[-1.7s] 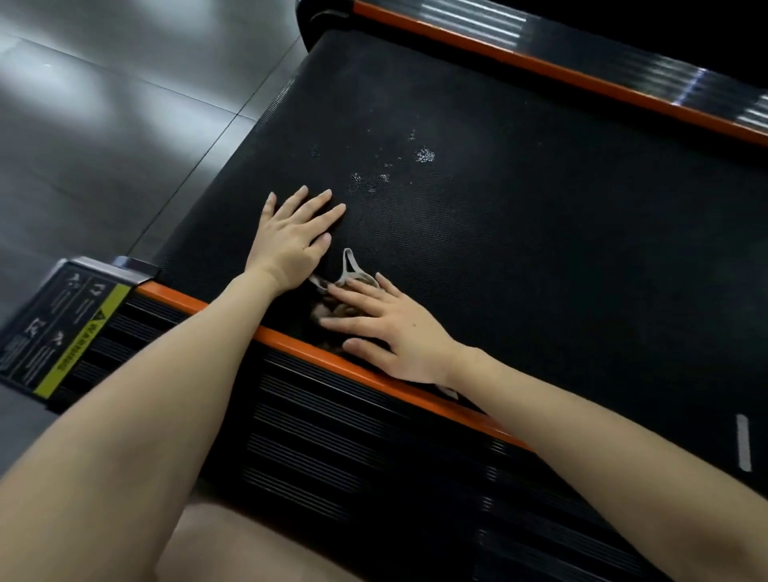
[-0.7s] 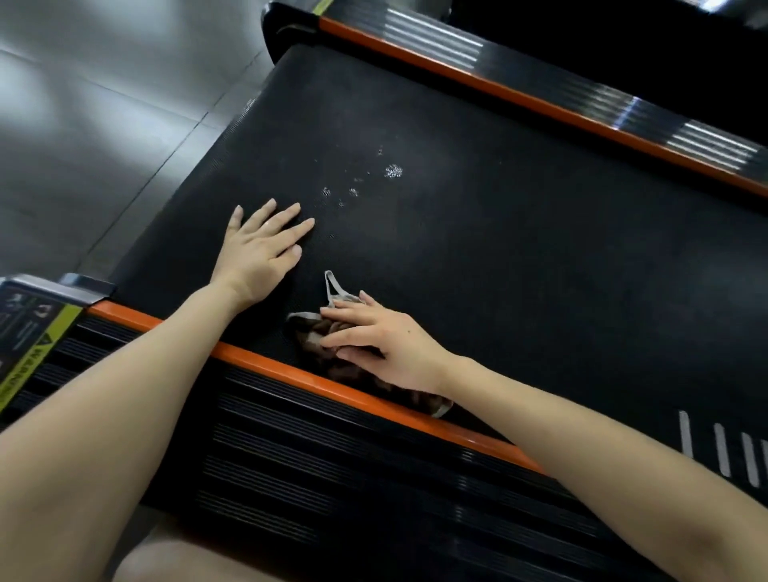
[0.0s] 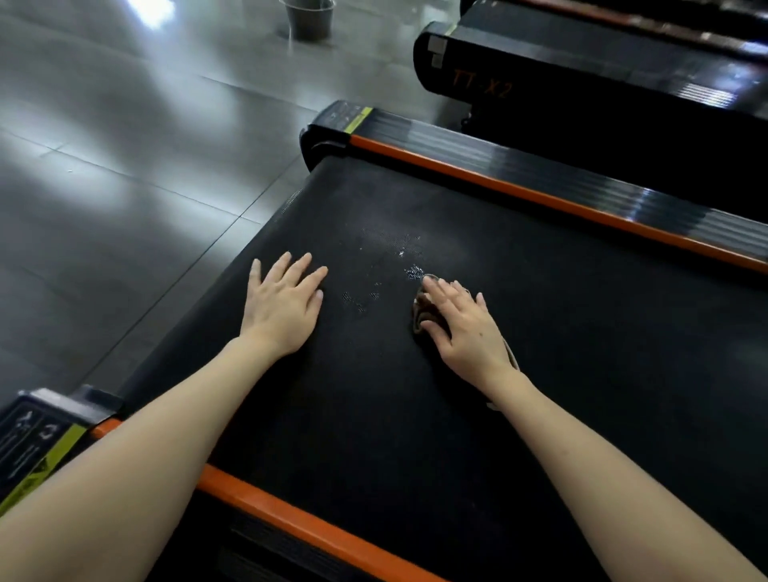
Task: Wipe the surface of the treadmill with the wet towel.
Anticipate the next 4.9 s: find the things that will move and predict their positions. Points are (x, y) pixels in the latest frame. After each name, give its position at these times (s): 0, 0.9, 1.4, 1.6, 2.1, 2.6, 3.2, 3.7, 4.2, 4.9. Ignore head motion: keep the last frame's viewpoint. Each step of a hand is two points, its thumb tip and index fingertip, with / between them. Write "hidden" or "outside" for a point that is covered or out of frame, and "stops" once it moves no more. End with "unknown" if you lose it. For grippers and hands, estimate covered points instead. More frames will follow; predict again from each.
brown towel with white trim: (442, 324) (400, 249) (476, 221) (422, 201) (390, 205) (394, 305) (277, 392) (257, 327) (253, 302) (179, 370)
left hand: (319, 287)/(323, 264) (322, 277)/(324, 248) (323, 276)/(325, 249) (322, 277)/(323, 253) (323, 276)/(325, 252) (311, 278)/(312, 249) (263, 260)/(274, 231) (242, 278)/(253, 246) (209, 272)/(231, 264) (188, 257)/(233, 273)
right hand: (424, 318)/(426, 280) (391, 258)/(385, 243) (466, 212)/(465, 202) (393, 185)/(395, 176) (374, 208)/(371, 195) (388, 312)/(379, 294) (270, 420)/(257, 391) (249, 342)/(244, 318) (240, 302)/(238, 282) (159, 387)/(148, 368)

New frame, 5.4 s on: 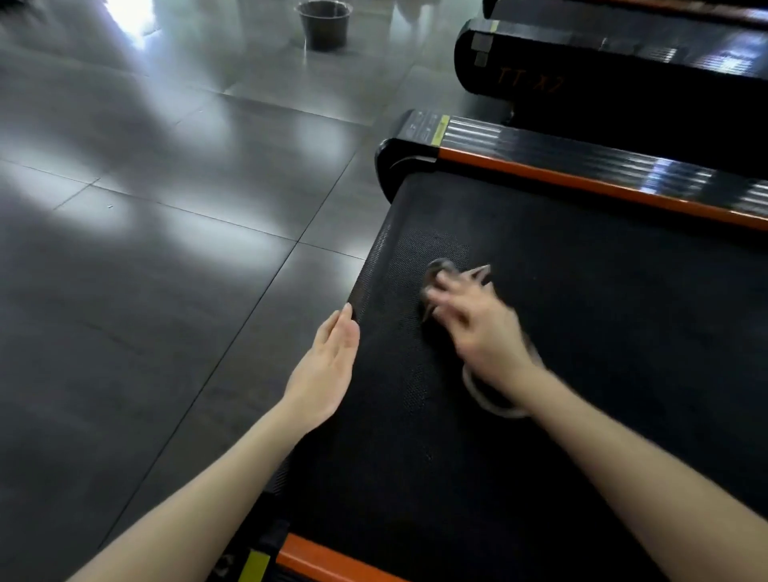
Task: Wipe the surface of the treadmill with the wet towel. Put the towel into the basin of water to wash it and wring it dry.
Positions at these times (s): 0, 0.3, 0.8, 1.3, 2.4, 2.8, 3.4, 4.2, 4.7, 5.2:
brown towel with white trim: (462, 312) (441, 246) (496, 236) (577, 261) (457, 198) (428, 224) (380, 314) (561, 568) (541, 516) outside
left hand: (352, 318)/(350, 300) (374, 332)/(348, 297) (374, 334)/(348, 295) (424, 252)/(386, 225) (413, 252)/(384, 223) (379, 235)/(373, 235) (286, 274)/(315, 292) (476, 398)/(471, 350) (416, 391)/(412, 345) unknown
right hand: (433, 309)/(424, 291) (421, 230)/(415, 216) (478, 223)/(469, 210) (575, 231)/(574, 221) (428, 181)/(438, 151) (412, 227)/(406, 204) (362, 324)/(350, 298) outside/(534, 533) (537, 492)/(522, 464) (50, 322)/(7, 227)

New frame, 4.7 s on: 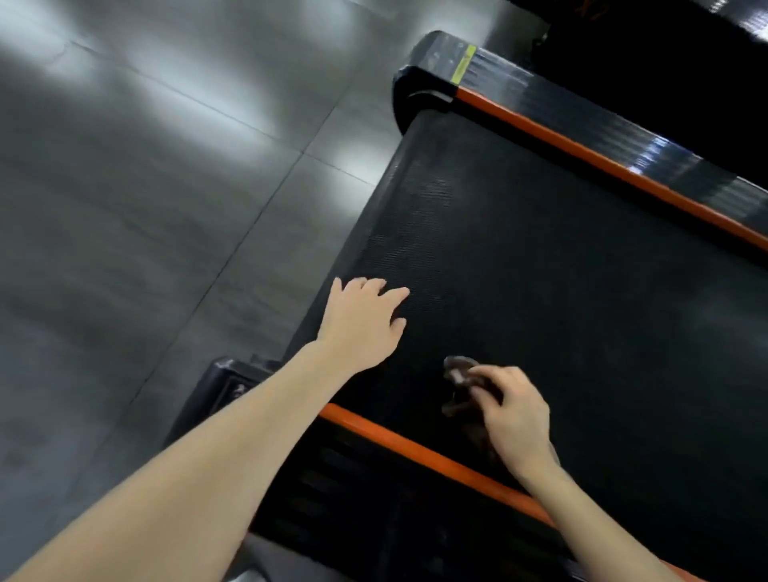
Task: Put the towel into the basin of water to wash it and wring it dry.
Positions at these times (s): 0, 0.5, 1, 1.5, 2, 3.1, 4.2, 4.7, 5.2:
brown towel with white trim: (470, 400) (235, 315) outside hidden outside outside outside outside outside
left hand: (405, 313)/(407, 279) (235, 375)/(240, 251) outside unknown
right hand: (472, 386)/(467, 369) (273, 278)/(254, 232) outside unknown

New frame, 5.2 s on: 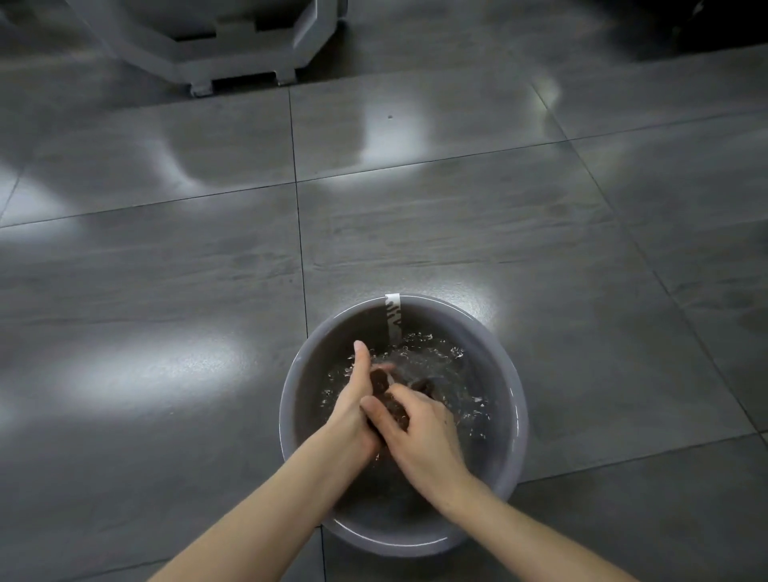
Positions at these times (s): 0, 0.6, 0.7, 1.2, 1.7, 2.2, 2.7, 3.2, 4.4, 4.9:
brown towel with white trim: (394, 402) (393, 397) (386, 397) (393, 406) (409, 391) (390, 387) (387, 402) (398, 409) (396, 402) (391, 377)
left hand: (367, 336)/(405, 364) (371, 342)/(379, 357) (365, 350)/(367, 348) (374, 328)/(402, 365) (412, 367)/(401, 333) (370, 325)/(402, 333) (379, 336)/(398, 363) (375, 361)/(372, 321) (388, 332)/(409, 320) (370, 323)/(389, 363)
right hand: (365, 397)/(382, 413) (405, 371)/(431, 341) (392, 405)/(401, 348) (394, 421)/(388, 367) (442, 343)/(384, 367) (408, 350)/(395, 363) (398, 364)/(393, 384) (428, 341)/(385, 355) (402, 336)/(370, 359) (416, 345)/(380, 359)

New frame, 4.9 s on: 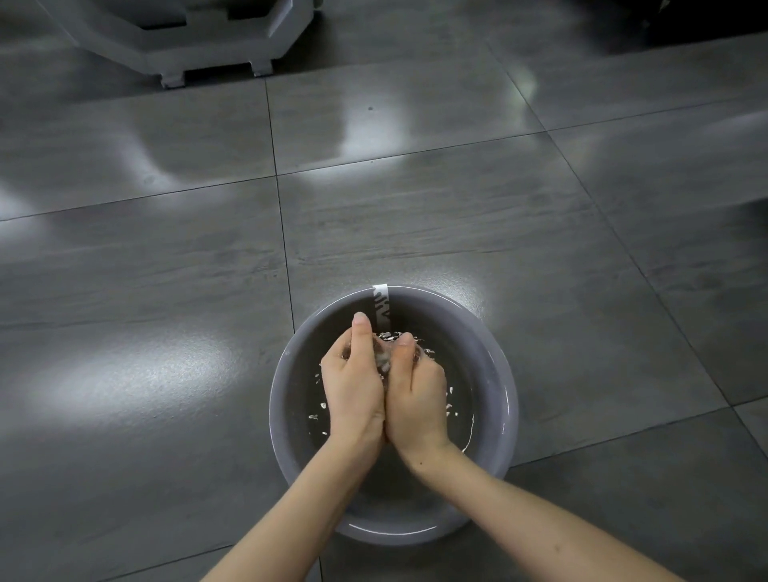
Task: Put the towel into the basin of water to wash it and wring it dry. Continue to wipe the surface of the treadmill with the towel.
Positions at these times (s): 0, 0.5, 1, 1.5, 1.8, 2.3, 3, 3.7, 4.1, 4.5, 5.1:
brown towel with white trim: (383, 366) (370, 368) (394, 397) (730, 232) hidden hidden hidden hidden hidden hidden outside
left hand: (359, 313)/(380, 352) (362, 347)/(363, 363) (388, 355)/(386, 338) (670, 142)/(585, 179) unknown
right hand: (406, 333)/(370, 350) (388, 345)/(374, 377) (413, 337)/(385, 362) outside unknown

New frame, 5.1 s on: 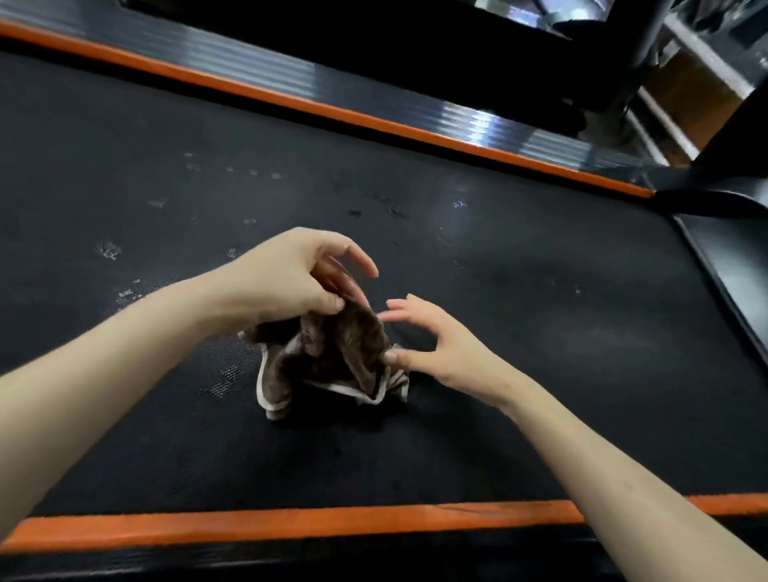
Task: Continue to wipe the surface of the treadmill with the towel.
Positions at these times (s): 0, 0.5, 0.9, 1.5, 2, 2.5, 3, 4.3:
brown towel with white trim: (334, 352) (408, 374) (676, 455) (576, 420) (600, 422) (727, 422) (752, 389) (678, 332)
left hand: (331, 306)/(377, 283) (389, 332)/(377, 330) (599, 397)/(597, 418) (559, 323)/(556, 313) (545, 308)/(541, 297) (573, 324)/(569, 296) (622, 321)/(617, 294) (609, 270)/(592, 242)
right hand: (381, 354)/(374, 322) (461, 334)/(474, 337) (689, 377)/(693, 385) (577, 441)/(558, 408) (567, 437)/(535, 406) (679, 399)/(705, 359) (728, 375)/(728, 347) (662, 332)/(637, 301)

